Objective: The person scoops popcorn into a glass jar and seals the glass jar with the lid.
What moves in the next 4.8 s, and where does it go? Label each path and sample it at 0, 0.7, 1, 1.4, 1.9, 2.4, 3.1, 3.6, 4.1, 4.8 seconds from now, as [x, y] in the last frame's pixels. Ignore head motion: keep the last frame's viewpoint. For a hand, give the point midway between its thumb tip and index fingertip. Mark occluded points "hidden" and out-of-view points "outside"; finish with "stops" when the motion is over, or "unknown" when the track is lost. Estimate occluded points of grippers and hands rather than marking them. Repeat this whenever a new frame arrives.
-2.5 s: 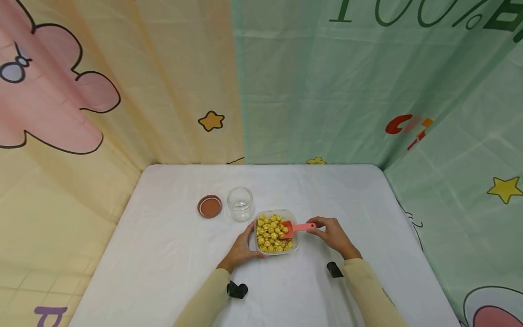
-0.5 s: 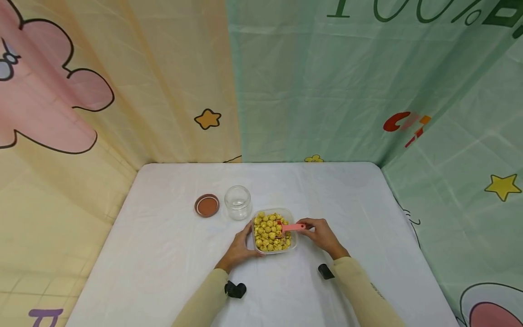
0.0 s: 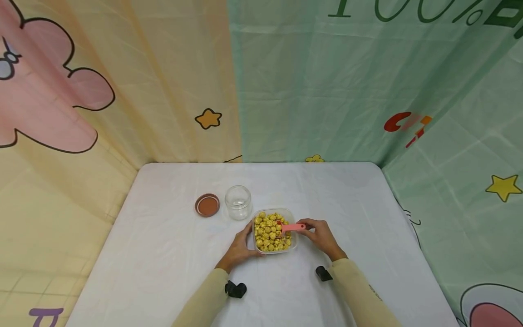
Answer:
pink plastic scoop: [284, 228] [288, 228] [289, 228] [290, 227] [291, 225] [292, 221] [293, 216] [290, 210] [287, 201] [281, 195]
right hand: [294, 229] [299, 229] [302, 229] [304, 228] [306, 226] [307, 223] [307, 218] [306, 212] [302, 202] [296, 196]

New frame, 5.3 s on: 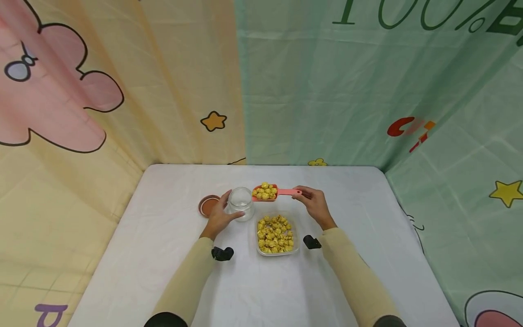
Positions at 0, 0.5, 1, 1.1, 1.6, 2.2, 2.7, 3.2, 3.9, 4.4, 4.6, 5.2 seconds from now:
pink plastic scoop: [276, 192] [269, 191] [266, 191] [265, 191] [263, 189] [262, 189] [262, 189] [263, 191] [272, 195] [280, 200] [284, 204] [293, 212]
left hand: [235, 202] [235, 202] [236, 203] [236, 202] [235, 202] [235, 202] [236, 202] [235, 202] [229, 207] [228, 214] [227, 218] [232, 227]
right hand: [291, 193] [283, 192] [278, 191] [277, 190] [275, 188] [275, 187] [275, 187] [277, 190] [288, 195] [297, 202] [300, 206] [311, 215]

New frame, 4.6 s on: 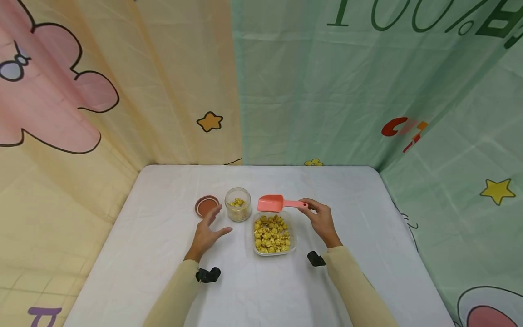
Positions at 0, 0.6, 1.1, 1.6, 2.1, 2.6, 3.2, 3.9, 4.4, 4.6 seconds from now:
pink plastic scoop: [280, 203] [290, 212] [295, 218] [296, 221] [294, 222] [293, 224] [289, 225] [288, 227] stops
left hand: [224, 218] [229, 227] [238, 237] [247, 240] [254, 241] stops
right hand: [296, 205] [307, 214] [312, 220] [313, 222] [310, 222] [305, 223] [299, 225] [300, 228] [298, 230] [296, 230]

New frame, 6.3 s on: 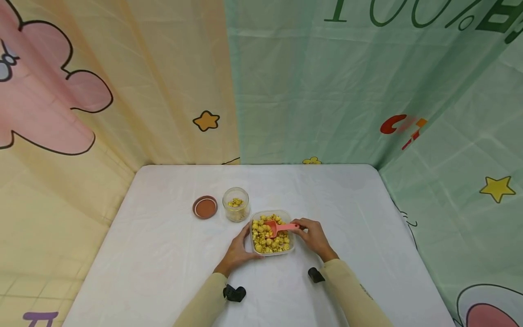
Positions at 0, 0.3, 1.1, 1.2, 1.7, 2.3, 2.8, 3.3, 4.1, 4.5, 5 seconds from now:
pink plastic scoop: [277, 228] [279, 228] [282, 229] [282, 229] [284, 226] [286, 221] [285, 216] [282, 208] [278, 196] [271, 192] [264, 190]
right hand: [288, 229] [291, 228] [296, 230] [296, 230] [298, 229] [300, 225] [299, 219] [297, 211] [292, 198] [286, 192] [278, 190]

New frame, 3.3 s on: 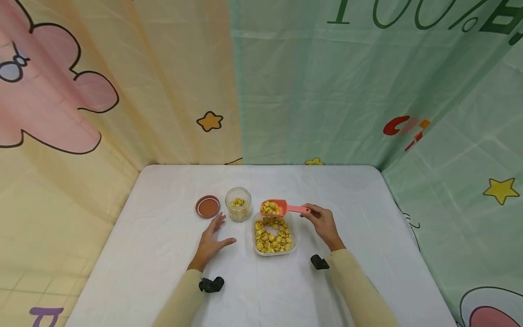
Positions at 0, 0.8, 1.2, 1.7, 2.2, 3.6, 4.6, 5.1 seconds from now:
pink plastic scoop: [284, 208] [280, 196] [273, 192] [266, 191] [264, 190] [259, 188] [264, 192] [273, 193]
left hand: [227, 228] [229, 211] [230, 206] [232, 202] [232, 202] [232, 202] [231, 203] [229, 209]
right hand: [299, 212] [294, 198] [288, 192] [280, 190] [278, 188] [271, 185] [279, 192] [289, 194]

